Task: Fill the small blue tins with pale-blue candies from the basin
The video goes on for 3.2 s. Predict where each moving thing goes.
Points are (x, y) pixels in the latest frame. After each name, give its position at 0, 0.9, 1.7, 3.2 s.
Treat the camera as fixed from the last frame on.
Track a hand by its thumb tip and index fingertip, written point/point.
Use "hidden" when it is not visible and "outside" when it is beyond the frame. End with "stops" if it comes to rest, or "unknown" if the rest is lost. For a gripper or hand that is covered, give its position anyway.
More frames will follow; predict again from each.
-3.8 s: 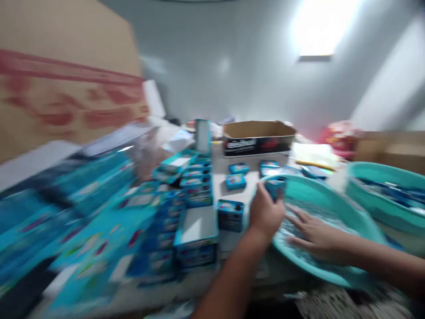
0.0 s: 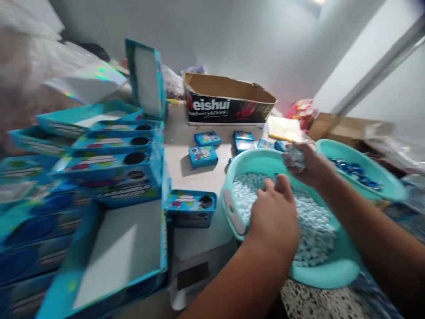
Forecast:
small blue candy tin: (277, 181) (289, 186) (289, 189) (285, 185)

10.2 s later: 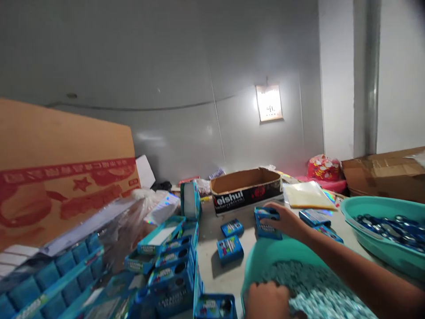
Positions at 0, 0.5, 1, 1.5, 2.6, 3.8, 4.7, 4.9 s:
left hand: (305, 317)/(296, 304) outside outside outside outside outside outside/(310, 312) (229, 302)/(233, 267)

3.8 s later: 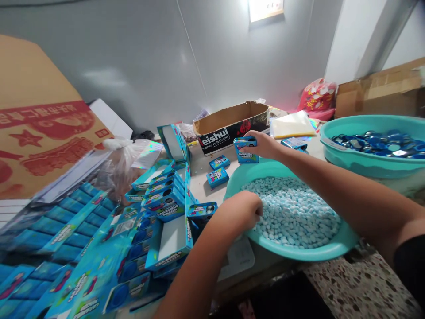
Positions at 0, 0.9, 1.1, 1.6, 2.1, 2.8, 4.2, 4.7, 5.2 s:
small blue candy tin: (246, 150) (247, 151) (247, 151) (247, 150) (247, 151) (246, 151) (210, 220) stops
small blue candy tin: (202, 217) (202, 217) (202, 217) (208, 210) (165, 211) (174, 209) (164, 218) stops
left hand: (256, 220)/(262, 220) (261, 214)/(270, 205) (210, 209)/(213, 189) (212, 216)/(215, 202) (169, 213)/(173, 188) (183, 204)/(172, 184) (268, 251)/(273, 247) (294, 266)/(292, 253) (289, 261)/(292, 253)
right hand: (241, 151)/(244, 142) (241, 151)/(244, 141) (241, 151)/(244, 142) (241, 151)/(244, 142) (241, 151)/(244, 143) (241, 151)/(244, 143) (207, 216)/(204, 198) (255, 198)/(256, 199) unknown

